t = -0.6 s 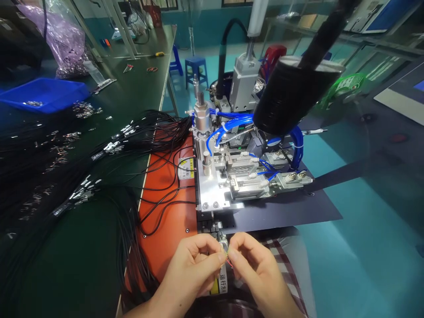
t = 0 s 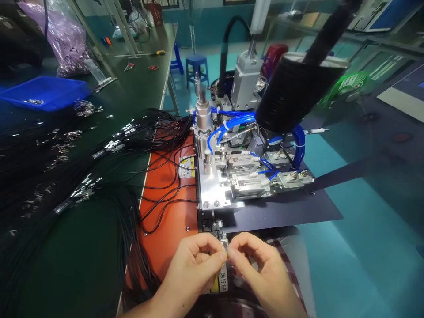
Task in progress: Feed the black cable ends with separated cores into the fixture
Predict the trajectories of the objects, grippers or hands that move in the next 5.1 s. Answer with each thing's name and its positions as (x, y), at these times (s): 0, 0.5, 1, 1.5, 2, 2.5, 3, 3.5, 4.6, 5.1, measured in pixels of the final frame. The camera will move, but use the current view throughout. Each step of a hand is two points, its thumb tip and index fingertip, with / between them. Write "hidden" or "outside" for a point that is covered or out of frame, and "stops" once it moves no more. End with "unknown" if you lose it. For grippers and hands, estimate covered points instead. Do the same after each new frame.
black cable with exposed coloured cores: (226, 254) (227, 258) (227, 257) (228, 255) (229, 258) (228, 259) (228, 258) (230, 259) (229, 264) (228, 260)
left hand: (231, 250)/(222, 261) (229, 254)/(222, 264) (230, 253)/(222, 262) (230, 251)/(225, 257) (232, 255)/(228, 262) (231, 257)/(221, 261) (232, 257)/(221, 261) (232, 258)/(223, 261) (231, 261)/(225, 268) (234, 254)/(223, 266)
right hand: (228, 248)/(230, 257) (229, 245)/(232, 257) (230, 245)/(231, 258) (231, 247)/(236, 261) (233, 247)/(238, 263) (234, 251)/(234, 256) (235, 257)/(234, 264) (238, 261)/(237, 271) (233, 257)/(237, 274) (231, 253)/(231, 260)

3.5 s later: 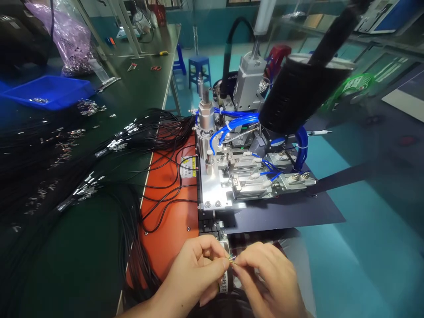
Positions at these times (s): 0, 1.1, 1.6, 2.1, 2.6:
black cable with exposed coloured cores: (231, 260) (230, 265) (228, 261) (226, 249) (224, 247)
left hand: (233, 259)/(223, 261) (232, 262)/(225, 269) (235, 255)/(224, 267) (236, 246)/(225, 252) (230, 241)/(221, 248)
right hand: (239, 262)/(238, 271) (234, 258)/(238, 274) (232, 254)/(231, 261) (230, 242)/(234, 257) (227, 239)/(230, 255)

